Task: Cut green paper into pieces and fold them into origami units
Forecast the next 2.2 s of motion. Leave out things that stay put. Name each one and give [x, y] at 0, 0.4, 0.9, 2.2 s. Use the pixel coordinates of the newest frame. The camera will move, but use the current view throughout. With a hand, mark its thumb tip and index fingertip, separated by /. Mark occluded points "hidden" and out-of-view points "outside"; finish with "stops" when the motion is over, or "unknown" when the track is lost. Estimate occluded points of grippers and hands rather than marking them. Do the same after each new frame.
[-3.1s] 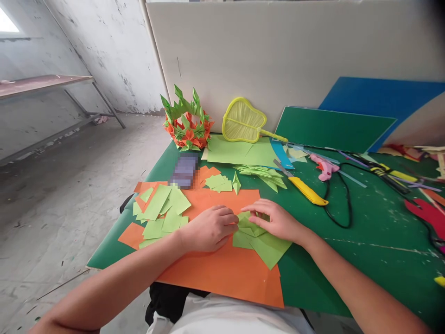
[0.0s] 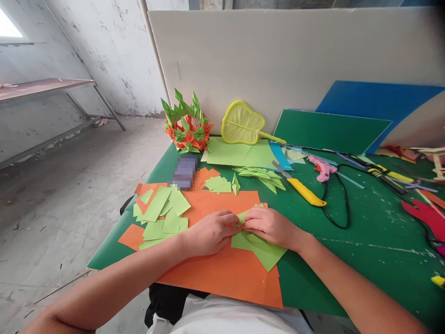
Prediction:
right hand: [246, 228]/[243, 231] [250, 227]/[245, 231] [251, 227]/[247, 231] [246, 226]/[251, 225]

